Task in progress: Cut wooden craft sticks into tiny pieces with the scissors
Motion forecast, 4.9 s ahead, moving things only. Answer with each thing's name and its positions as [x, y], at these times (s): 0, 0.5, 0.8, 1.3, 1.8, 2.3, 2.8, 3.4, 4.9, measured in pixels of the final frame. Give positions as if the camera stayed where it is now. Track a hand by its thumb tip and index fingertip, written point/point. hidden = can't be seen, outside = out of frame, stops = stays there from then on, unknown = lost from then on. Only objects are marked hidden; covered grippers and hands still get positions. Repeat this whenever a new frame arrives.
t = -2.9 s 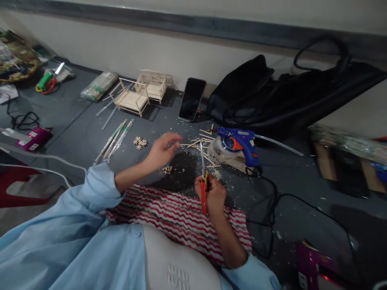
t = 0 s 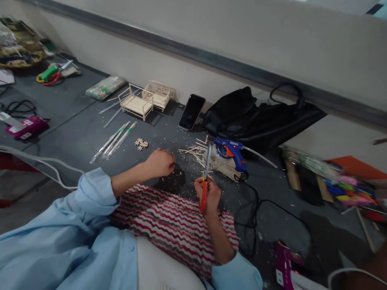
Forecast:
scissors with red and yellow handles: [206, 179] [208, 186] [207, 187] [199, 181] [201, 183] [199, 186] [197, 184] [198, 183] [198, 180]
thin wooden craft stick: hidden hidden hidden [186, 125] [200, 164] [199, 169] [198, 169] stops
left hand: [172, 164]/[169, 163] [181, 106]/[182, 105] [184, 113]/[182, 111] [188, 119]/[187, 121] [203, 163]/[198, 156] [203, 169]/[197, 162] [199, 169]/[198, 167] [198, 168]/[195, 173] [198, 165]/[192, 171]
right hand: [196, 182]/[195, 182] [199, 186]/[198, 187] [199, 187]/[198, 188] [193, 184]/[193, 184] [194, 185]/[196, 179] [193, 190]/[195, 180] [194, 188]/[197, 181] [194, 191]/[197, 183] [195, 187]/[198, 181]

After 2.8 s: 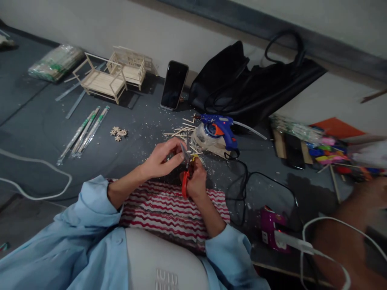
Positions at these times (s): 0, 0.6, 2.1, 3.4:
left hand: [186, 153]/[185, 151] [184, 153]/[183, 158] [184, 149]/[179, 156] [178, 146]/[182, 141]
right hand: [184, 172]/[187, 164] [185, 175]/[187, 166] [186, 170]/[188, 164] [180, 170]/[180, 169]

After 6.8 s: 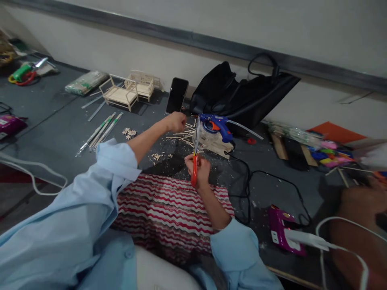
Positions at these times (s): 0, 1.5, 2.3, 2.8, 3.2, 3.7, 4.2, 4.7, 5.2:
thin wooden craft stick: [186, 126] [183, 143] [181, 142] [178, 141] [181, 145] [183, 142] [179, 144] stops
left hand: [178, 131]/[182, 131] [182, 143]/[179, 146] [182, 142]/[182, 147] [180, 139]/[181, 145] [182, 143]/[183, 149] [183, 141]/[183, 147] [182, 142]/[181, 149] stops

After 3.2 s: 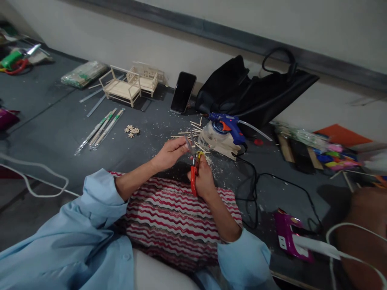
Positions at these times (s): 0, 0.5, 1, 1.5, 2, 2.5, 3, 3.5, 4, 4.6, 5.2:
left hand: [191, 145]/[191, 151] [192, 143]/[190, 149] [191, 144]/[189, 150] [192, 143]/[187, 149] [192, 144]/[187, 150] [192, 144]/[189, 149] [192, 149]/[193, 147] [190, 144]/[187, 152] [189, 147]/[184, 151] [187, 141]/[181, 151] [188, 142]/[178, 152]

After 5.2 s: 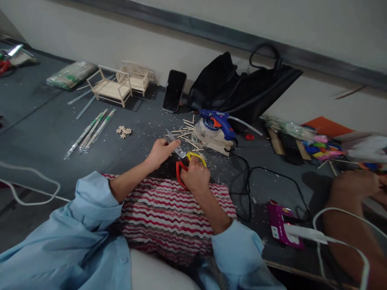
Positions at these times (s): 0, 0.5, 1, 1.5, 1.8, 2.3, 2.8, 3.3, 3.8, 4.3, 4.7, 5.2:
scissors with red and yellow handles: [183, 156] [190, 152] [190, 155] [190, 154] [190, 156] [188, 157] [189, 157] [188, 157] stops
thin wooden craft stick: hidden hidden [176, 138] [179, 140] [180, 141] [182, 144] [182, 144] [179, 143] [179, 146] [179, 147] hidden hidden
left hand: [180, 140]/[171, 150] [174, 150]/[166, 151] [178, 137]/[174, 139] [178, 140]/[179, 143] [181, 142]/[178, 145] [183, 145]/[182, 147] [184, 144]/[183, 146] [181, 143]/[180, 146] [180, 149]/[176, 150] [181, 147]/[178, 147] [182, 136]/[174, 152] [181, 142]/[170, 152]
right hand: [181, 164]/[189, 161] [187, 158]/[195, 156] [187, 162]/[189, 155] [187, 162]/[189, 155] [188, 163]/[188, 155] [188, 166]/[188, 158] [188, 166]/[189, 157] [188, 166]/[188, 160] [185, 164]/[188, 160] [186, 164]/[190, 159] stops

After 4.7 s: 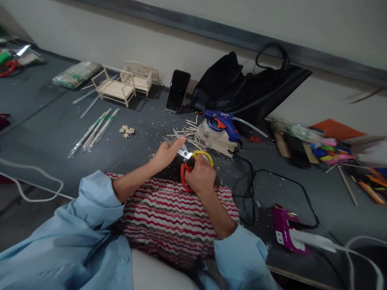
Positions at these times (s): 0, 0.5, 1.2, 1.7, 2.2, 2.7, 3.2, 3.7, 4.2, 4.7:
left hand: [185, 136]/[177, 152] [184, 143]/[172, 152] [174, 144]/[169, 148] [183, 137]/[180, 140] [186, 142]/[183, 145] [187, 143]/[183, 148] [187, 144]/[184, 146] [186, 145]/[185, 146] [188, 145]/[185, 149] [186, 147]/[182, 149]

